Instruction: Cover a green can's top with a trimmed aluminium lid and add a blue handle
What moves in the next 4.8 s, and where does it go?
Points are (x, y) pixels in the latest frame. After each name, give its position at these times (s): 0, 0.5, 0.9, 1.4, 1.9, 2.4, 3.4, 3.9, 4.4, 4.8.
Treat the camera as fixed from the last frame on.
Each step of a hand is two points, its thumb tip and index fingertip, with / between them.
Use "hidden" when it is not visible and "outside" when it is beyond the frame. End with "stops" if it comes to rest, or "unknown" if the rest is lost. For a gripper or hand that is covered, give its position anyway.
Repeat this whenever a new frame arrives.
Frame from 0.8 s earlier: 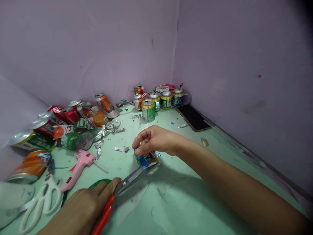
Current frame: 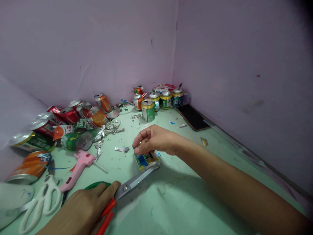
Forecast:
green and yellow can with blue handle: (147, 161) (144, 160) (144, 160) (143, 159) (145, 147) (139, 158) (139, 155) (138, 157) (139, 154) (141, 154)
scissors with red and green handles: (100, 195) (84, 198) (97, 185) stops
right hand: (134, 155)/(135, 149) (137, 137)/(141, 130) (143, 160)/(148, 148) (142, 158)/(145, 147) (144, 149)/(141, 145) (138, 160)/(134, 153) (140, 164)/(137, 147) (145, 182)/(136, 140) (138, 162)/(138, 143) (138, 159)/(138, 146)

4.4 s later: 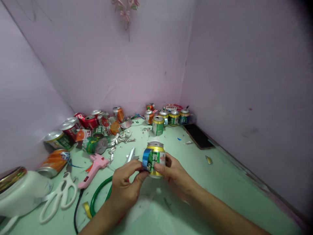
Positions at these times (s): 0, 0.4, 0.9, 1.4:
green and yellow can with blue handle: (155, 159) (155, 160) (157, 156) (158, 154)
left hand: (145, 170)/(148, 173) (146, 170)/(148, 171) (89, 168)/(89, 167) (87, 177)/(91, 170)
right hand: (155, 164)/(153, 151) (155, 162)/(153, 154) (155, 158)/(154, 151) (157, 154)/(154, 150)

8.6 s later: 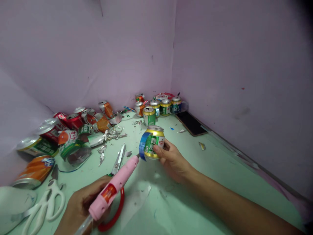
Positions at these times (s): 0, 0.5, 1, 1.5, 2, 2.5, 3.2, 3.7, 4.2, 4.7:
green and yellow can with blue handle: (153, 143) (150, 144) (149, 147) (148, 147) (148, 149) (147, 151) stops
pink hot glue gun: (114, 186) (60, 171) (58, 171) (73, 166) (71, 170) stops
left hand: (118, 199)/(118, 185) (57, 179)/(55, 171) (60, 173)/(52, 177) (72, 167)/(65, 167) (133, 163)/(132, 155) (137, 158)/(135, 163) (139, 157)/(138, 163) (139, 157)/(134, 167) (139, 157)/(136, 165) (139, 157)/(138, 164)
right hand: (154, 145)/(152, 137) (153, 143)/(150, 143) (150, 146)/(148, 143) (148, 146)/(147, 143) (148, 148)/(145, 143) (148, 151)/(144, 146) (147, 150)/(141, 148) stops

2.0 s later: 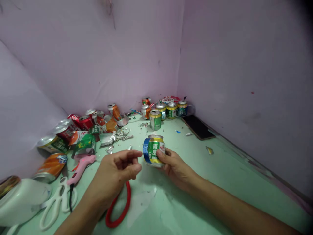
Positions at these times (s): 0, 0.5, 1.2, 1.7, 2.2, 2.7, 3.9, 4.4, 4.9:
left hand: (141, 163)/(140, 156) (145, 158)/(143, 163) (146, 158)/(146, 164) (146, 158)/(142, 167) (147, 158)/(144, 165) (147, 158)/(146, 164) (147, 159)/(146, 165) (149, 161)/(148, 157) (147, 155)/(146, 148)
right hand: (156, 150)/(152, 145) (155, 152)/(151, 148) (155, 152)/(149, 150) (155, 152)/(149, 149) (154, 151)/(148, 148) (155, 151)/(149, 149) (154, 153)/(150, 148) (156, 150)/(149, 147) (162, 151)/(152, 146)

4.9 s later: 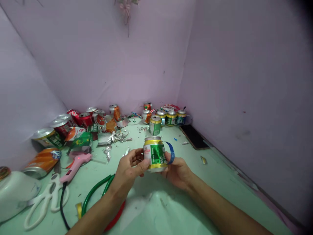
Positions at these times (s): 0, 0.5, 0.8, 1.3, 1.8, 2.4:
green and yellow can with blue handle: (155, 155) (144, 152) (137, 149) (140, 152) (144, 152) (146, 157)
left hand: (149, 158)/(147, 151) (148, 163)/(140, 144) (143, 158)/(134, 144) (144, 162)/(136, 143) (147, 162)/(141, 144) (146, 167)/(141, 148)
right hand: (163, 155)/(152, 150) (161, 150)/(153, 147) (169, 148)/(164, 143) (156, 160)/(154, 160) (161, 155)/(158, 161) (151, 176)/(153, 145)

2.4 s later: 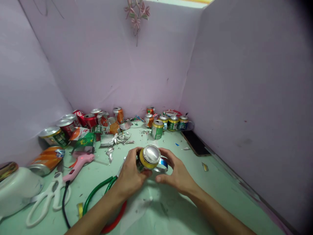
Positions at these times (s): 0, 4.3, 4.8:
green and yellow can with blue handle: (149, 160) (173, 134) (173, 134)
right hand: (154, 178)/(156, 149) (121, 130)/(119, 130) (109, 133)/(108, 134)

